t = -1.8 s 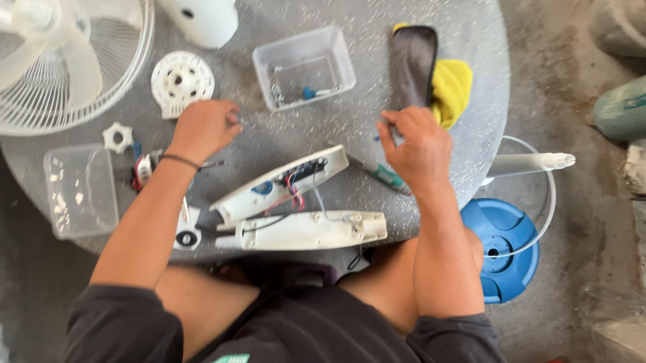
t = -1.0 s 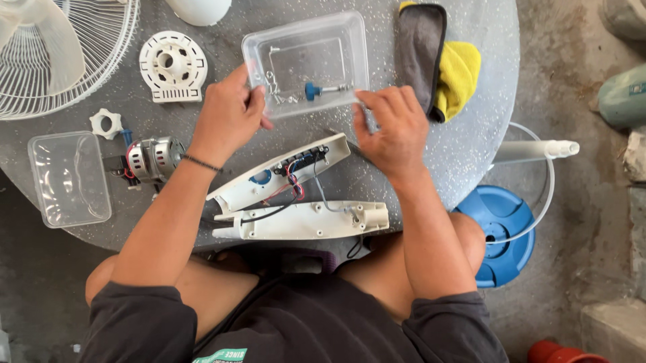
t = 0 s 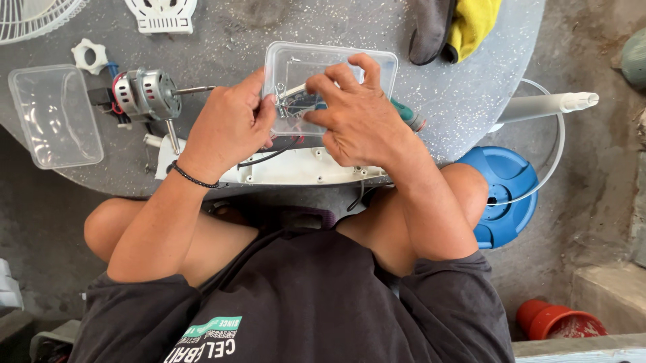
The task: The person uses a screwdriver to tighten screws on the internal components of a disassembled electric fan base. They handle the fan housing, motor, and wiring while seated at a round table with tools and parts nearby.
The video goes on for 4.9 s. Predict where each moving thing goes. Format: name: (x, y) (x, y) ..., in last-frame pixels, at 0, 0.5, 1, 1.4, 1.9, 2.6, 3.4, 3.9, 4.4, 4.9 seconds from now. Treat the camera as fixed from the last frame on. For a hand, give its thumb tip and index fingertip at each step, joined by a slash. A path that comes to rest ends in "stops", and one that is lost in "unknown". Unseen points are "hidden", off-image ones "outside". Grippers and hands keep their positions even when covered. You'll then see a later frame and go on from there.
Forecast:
clear plastic parts container: (329, 90) (326, 97) (323, 105) (324, 115) (322, 115) (328, 117) (331, 119) (329, 112) stops
left hand: (274, 97)/(280, 81) (268, 105)/(281, 81) (266, 111)/(278, 107) (259, 122)/(278, 98) (259, 120)/(276, 99) (260, 121)/(274, 89) (261, 120)/(276, 89) (263, 118)/(273, 85) stops
right hand: (328, 133)/(306, 119) (341, 142)/(310, 128) (335, 98)/(331, 73) (338, 148)/(339, 145) (322, 145)/(325, 140) (318, 142)/(322, 138) (325, 153)/(315, 147) (325, 140)/(322, 129) (381, 87)/(396, 91) (378, 92)/(392, 84)

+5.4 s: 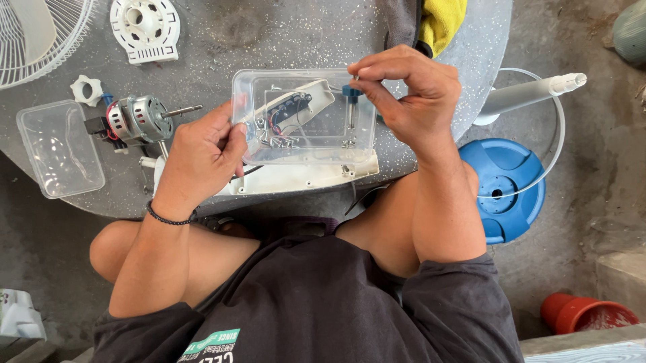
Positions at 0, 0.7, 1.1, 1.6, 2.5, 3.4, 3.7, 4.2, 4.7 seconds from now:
clear plastic parts container: (304, 117) (298, 72) (298, 13) (293, 42) stops
green and gray screwdriver: (371, 111) (371, 111) (371, 111) (371, 111) (371, 111) (383, 177) (328, 198) (323, 201) (322, 203)
small metal screw: (355, 78) (392, 35) (396, 26) (341, 65) (262, 119) (240, 163) (256, 169) (258, 175) (260, 179)
left hand: (242, 131)/(252, 97) (241, 94)/(252, 71) (251, 33)/(259, 37) (280, 82)/(277, 73) (252, 123)/(261, 120) (233, 166)/(241, 159) (247, 172)/(256, 169) (249, 176)/(258, 172) (251, 182)/(257, 178)
right hand: (353, 77)/(364, 75) (398, 40)/(403, 26) (401, 27)/(402, 17) (319, 89)/(323, 50) (364, 103)/(368, 86) (395, 183)/(401, 163) (356, 209)/(357, 189) (351, 211)/(349, 190) (348, 216)/(344, 195)

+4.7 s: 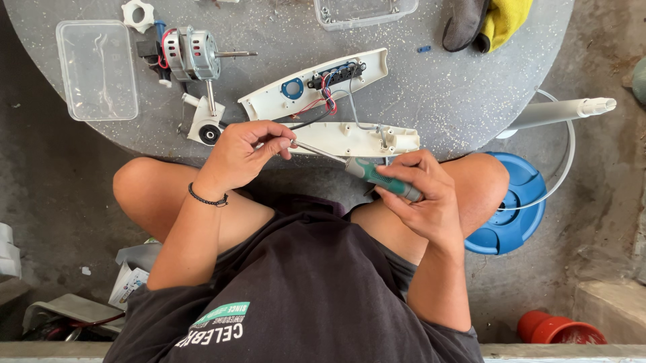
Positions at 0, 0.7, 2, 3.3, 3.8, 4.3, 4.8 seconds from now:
green and gray screwdriver: (363, 169) (389, 158) (375, 153) (329, 144) (331, 135) (335, 145) (334, 160)
small metal screw: (294, 142) (323, 108) (313, 107) (283, 105) (283, 93) (288, 98) (295, 105)
left hand: (285, 142)/(290, 141) (281, 121)/(285, 109) (280, 93)/(278, 86) (280, 94)/(276, 84) (273, 90)/(273, 76) (274, 97)/(273, 81) (289, 110)/(284, 80)
right hand: (379, 191)/(381, 168) (408, 178)/(408, 161) (389, 171)/(394, 156) (336, 159)/(347, 143) (341, 153)/(349, 138) (345, 165)/(356, 149) (338, 178)/(351, 166)

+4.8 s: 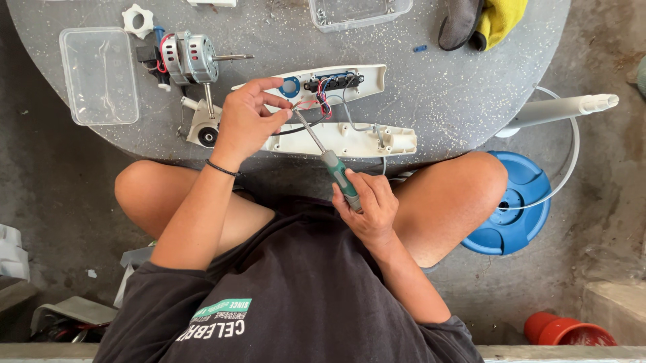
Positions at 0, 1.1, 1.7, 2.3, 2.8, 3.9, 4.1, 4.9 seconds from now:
white fan housing half with switches and wiring: (311, 87) (311, 87) (312, 87) (312, 85) (309, 82) (314, 77) stops
green and gray screwdriver: (333, 163) (343, 157) (339, 153) (334, 153) (333, 156) (333, 153) (335, 146) (328, 146)
left hand: (288, 113)/(283, 84) (283, 110)/(291, 99) (270, 106)/(266, 72) (268, 91)/(264, 87) (263, 95)/(267, 89) (275, 101)/(276, 93) (279, 97)/(273, 88) (288, 99)/(273, 90)
right hand: (338, 181)/(349, 169) (347, 177)/(361, 162) (346, 174)/(358, 159) (342, 173)/(353, 158) (341, 176)/(352, 159) (339, 173)/(361, 166) (344, 163)/(362, 164) (332, 160)/(346, 147)

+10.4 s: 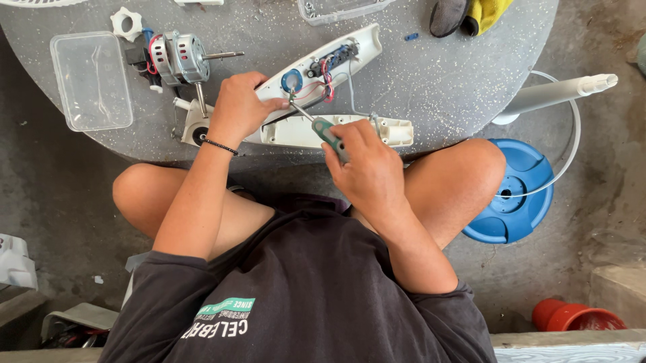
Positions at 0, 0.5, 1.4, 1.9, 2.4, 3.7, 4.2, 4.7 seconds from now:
white fan housing half with switches and wiring: (312, 70) (312, 72) (311, 71) (310, 74) (308, 84) stops
green and gray screwdriver: (322, 127) (319, 125) (316, 124) (445, 94) (436, 84) hidden hidden (395, 73)
left hand: (287, 104)/(268, 89) (285, 103)/(271, 87) (285, 102)/(269, 88) (261, 87)/(254, 68) (232, 105)/(221, 94) (285, 133)/(280, 116) (348, 93)/(335, 74) (265, 79)/(273, 68)
right hand: (326, 144)/(334, 132) (332, 155)/(332, 131) (327, 151)/(329, 133) (441, 112)/(469, 110) (431, 115)/(442, 105) unknown

